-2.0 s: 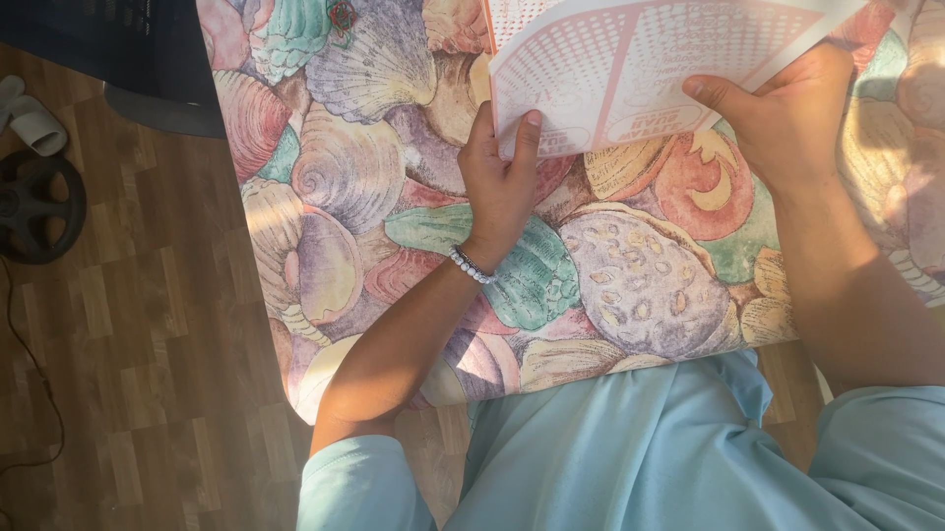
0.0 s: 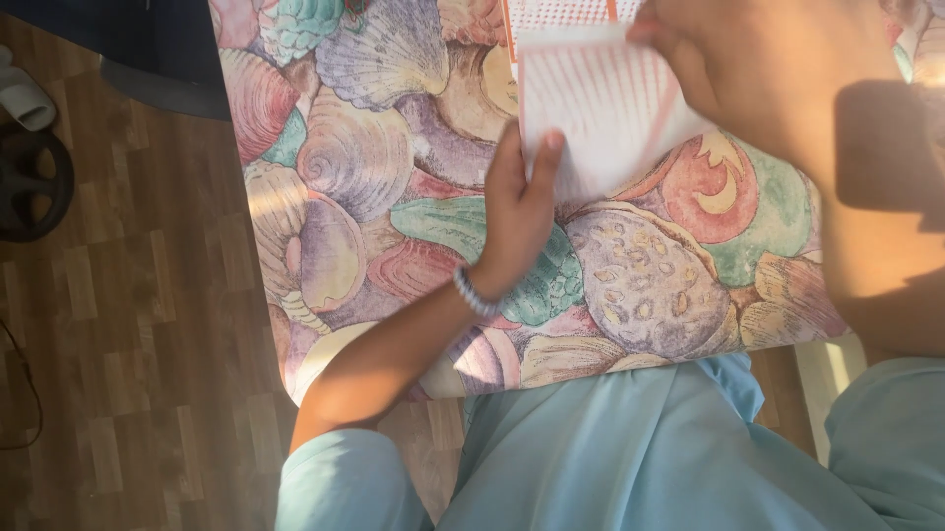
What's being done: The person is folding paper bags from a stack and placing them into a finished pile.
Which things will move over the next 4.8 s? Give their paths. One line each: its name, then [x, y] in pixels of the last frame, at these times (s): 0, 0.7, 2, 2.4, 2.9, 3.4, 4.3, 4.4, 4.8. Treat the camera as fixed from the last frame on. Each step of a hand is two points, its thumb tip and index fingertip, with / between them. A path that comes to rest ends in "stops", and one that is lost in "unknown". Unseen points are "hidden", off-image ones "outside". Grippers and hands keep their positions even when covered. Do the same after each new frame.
orange and white printed paper bag sheet: [617, 111] [634, 242] [630, 245] stops
left hand: [556, 145]/[560, 125] [546, 176]/[553, 163] [527, 177]/[535, 179] [523, 184]/[543, 174] [528, 194]/[519, 218] [525, 192]/[520, 217] [509, 186]/[513, 185] [529, 198]/[551, 167] [550, 214]/[555, 176]
right hand: [670, 48]/[656, 52] [586, 161]/[582, 161] [639, 166]/[610, 170] [634, 173]/[595, 166] [631, 192]/[596, 181] [623, 195]/[589, 184] [618, 189]/[569, 182] [619, 187]/[584, 186] [622, 189]/[606, 180]

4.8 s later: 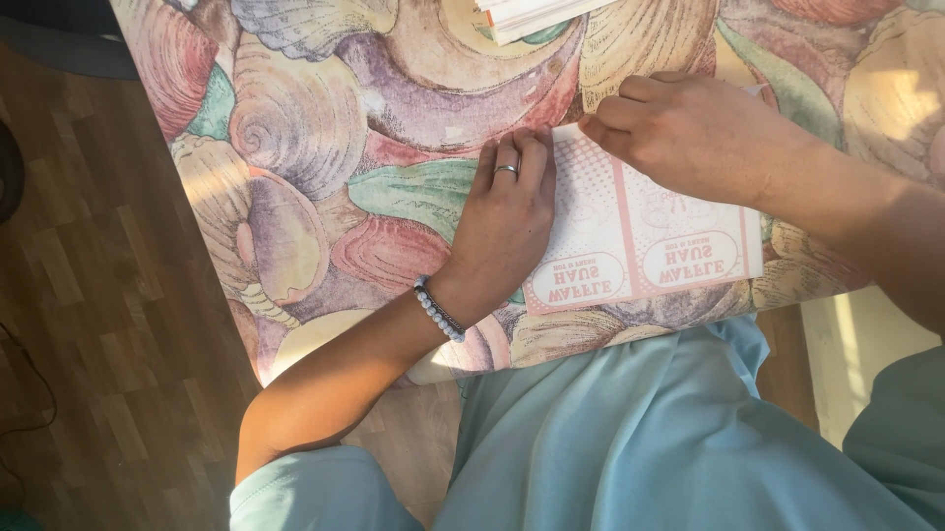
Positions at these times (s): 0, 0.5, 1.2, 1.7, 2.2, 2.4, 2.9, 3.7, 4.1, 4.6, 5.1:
left hand: [536, 178]/[540, 129] [549, 176]/[557, 128] [545, 174]/[594, 114] [561, 175]/[584, 118] [575, 164]/[603, 111] [586, 165]/[602, 113] [581, 164]/[629, 107] [588, 157]/[652, 104] [570, 160]/[646, 104] [590, 153]/[621, 107] [529, 163]/[557, 127]
right hand: [621, 139]/[601, 129] [667, 122]/[631, 117] [715, 117]/[653, 111] [726, 107]/[648, 110] [706, 112]/[634, 110] [711, 108]/[668, 105] [721, 105]/[685, 107] [754, 101]/[713, 106] [772, 93]/[761, 112] [681, 119]/[676, 118] [651, 138]/[633, 143]

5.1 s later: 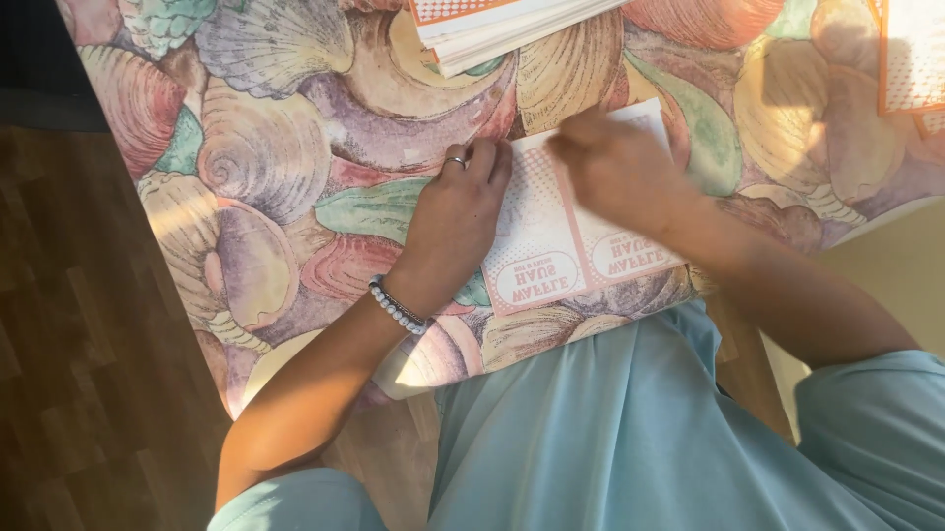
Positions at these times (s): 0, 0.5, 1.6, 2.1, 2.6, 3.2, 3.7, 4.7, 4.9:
orange and white printed paper bag sheet: [570, 207] [572, 209] [651, 87] [625, 108] [629, 162] [574, 212] stops
left hand: [477, 181]/[498, 148] [517, 170]/[511, 147] [559, 92]/[523, 135] [560, 96]/[539, 134] [568, 162]/[549, 154] [496, 181]/[483, 141] [496, 179]/[479, 130] stops
right hand: [579, 153]/[566, 159] [650, 123]/[631, 121] [816, 47]/[770, 45] [589, 2]/outside [540, 19]/[546, 28] [487, 127]/[481, 119] [486, 128]/[484, 117] [521, 137]/[511, 136] [523, 143]/[518, 141]

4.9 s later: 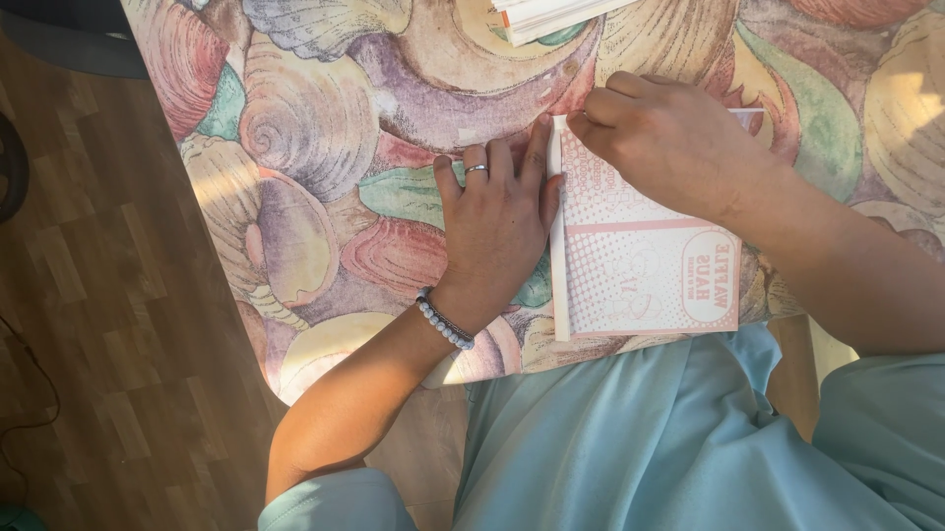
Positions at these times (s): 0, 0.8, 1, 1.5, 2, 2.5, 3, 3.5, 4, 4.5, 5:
left hand: [559, 176]/[543, 114] [561, 174]/[547, 114] [563, 172]/[530, 106] [569, 171]/[589, 113] [595, 162]/[622, 115] [585, 164]/[609, 110] [573, 163]/[619, 105] [582, 163]/[624, 106] [581, 156]/[629, 106] [577, 157]/[615, 104] [594, 161]/[621, 107]
right hand: [600, 129]/[594, 126] [597, 130]/[572, 121] [595, 123]/[579, 122] [705, 100]/[680, 108] [753, 112]/[696, 100] [743, 121]/[682, 114] [746, 121]/[665, 111] [735, 118]/[664, 109] [736, 114]/[723, 123] [783, 108]/[768, 140] [745, 123]/[709, 107]

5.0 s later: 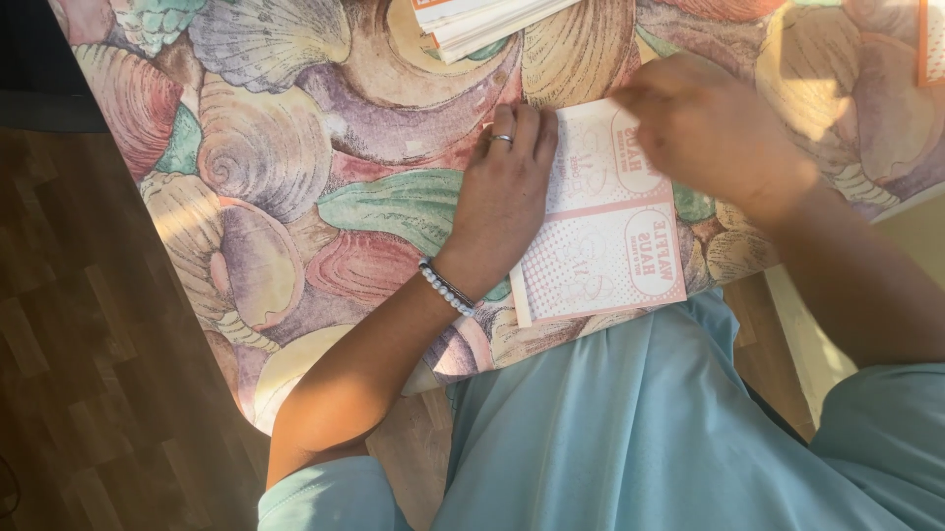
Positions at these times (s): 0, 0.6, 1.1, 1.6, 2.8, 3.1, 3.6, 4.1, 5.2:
orange and white printed paper bag sheet: [589, 208] [585, 207] [582, 211] [582, 213] [588, 210] [584, 209] [586, 217] [659, 92] [625, 106]
left hand: [529, 159]/[543, 108] [524, 158]/[548, 105] [539, 161]/[556, 102] [540, 164]/[559, 106] [533, 153]/[555, 116] [574, 151]/[548, 98] [561, 162]/[552, 130] [526, 88]/[501, 40] [511, 106]/[507, 91]
right hand: [653, 112]/[620, 101] [648, 108]/[634, 85] [658, 102]/[634, 103] [666, 110]/[646, 108] [635, 125]/[615, 127] [672, 111]/[647, 101] [688, 142]/[731, 64] [692, 84]/[711, 42] [670, 89]/[686, 48]

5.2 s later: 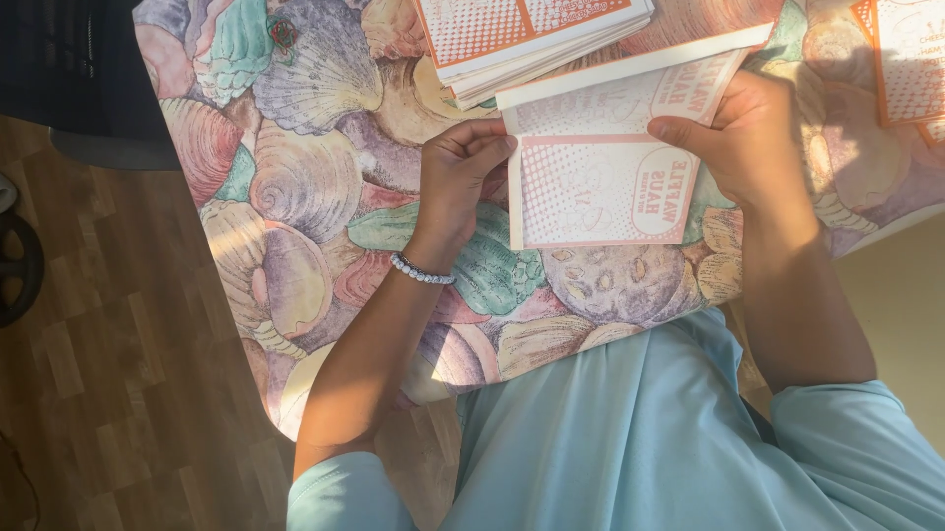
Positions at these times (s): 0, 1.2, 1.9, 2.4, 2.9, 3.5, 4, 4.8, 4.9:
orange and white printed paper bag sheet: [613, 140] [622, 171] [566, 189] [598, 162] [587, 167] [555, 161] [531, 217] [555, 190] [555, 191]
left hand: [515, 142]/[512, 130] [510, 127]/[508, 126] [551, 154]/[563, 149] [553, 150]/[548, 110] [543, 141]/[541, 118] [523, 129]/[526, 125] [512, 158]/[512, 158] [523, 160]/[512, 149] [524, 160]/[515, 150]
right hand: [651, 126]/[662, 93] [669, 125]/[664, 118] [591, 178]/[610, 26] [634, 97]/[666, 85] [633, 110]/[658, 97] [609, 126]/[629, 131] [607, 204]/[627, 178] [653, 173]/[659, 153] [654, 174]/[659, 152]

